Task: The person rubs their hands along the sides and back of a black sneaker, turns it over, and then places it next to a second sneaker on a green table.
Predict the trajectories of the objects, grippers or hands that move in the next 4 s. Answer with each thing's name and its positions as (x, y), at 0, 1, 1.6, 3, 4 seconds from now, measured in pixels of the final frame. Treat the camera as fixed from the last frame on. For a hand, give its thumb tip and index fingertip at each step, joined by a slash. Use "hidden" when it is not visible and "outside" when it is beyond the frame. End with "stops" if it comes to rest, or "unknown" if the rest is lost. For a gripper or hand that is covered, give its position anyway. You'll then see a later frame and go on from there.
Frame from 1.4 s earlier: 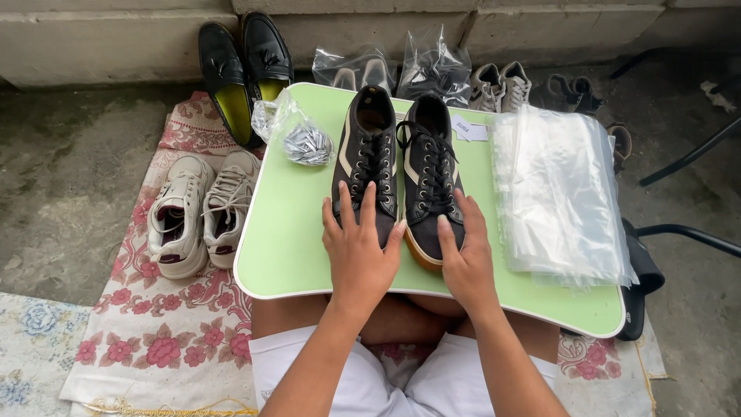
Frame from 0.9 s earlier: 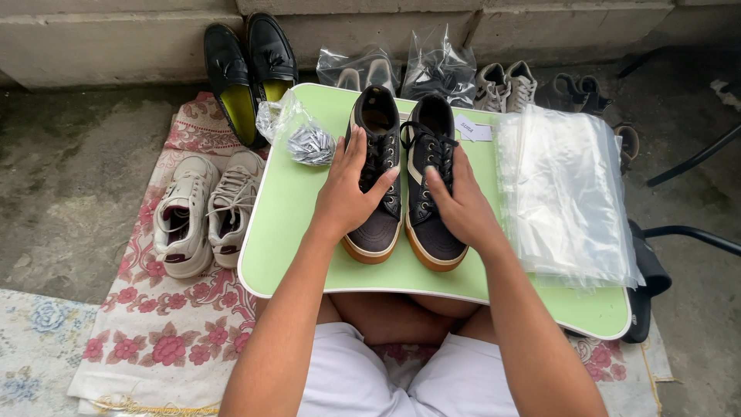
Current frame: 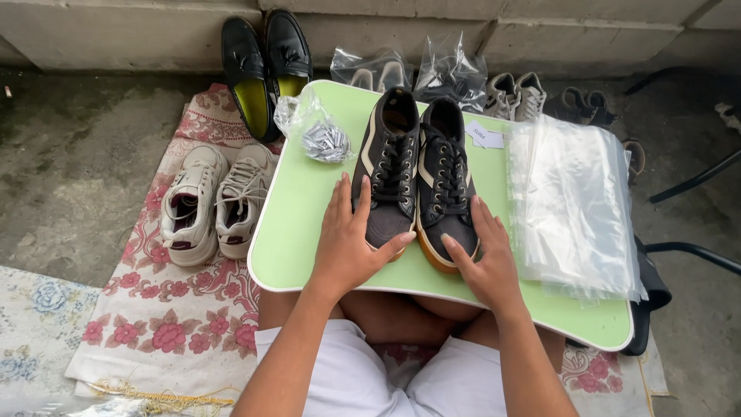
black sneaker with cream stripe: (389, 174) (396, 177) (384, 194) stops
left hand: (415, 240)/(366, 178) (406, 232)/(374, 184) (381, 216)/(367, 190) (312, 159)/(312, 137) (318, 147)/(308, 127)
right hand: (443, 241)/(472, 200) (465, 234)/(479, 204) (479, 212)/(483, 207) (345, 150)/(324, 139) (337, 150)/(331, 142)

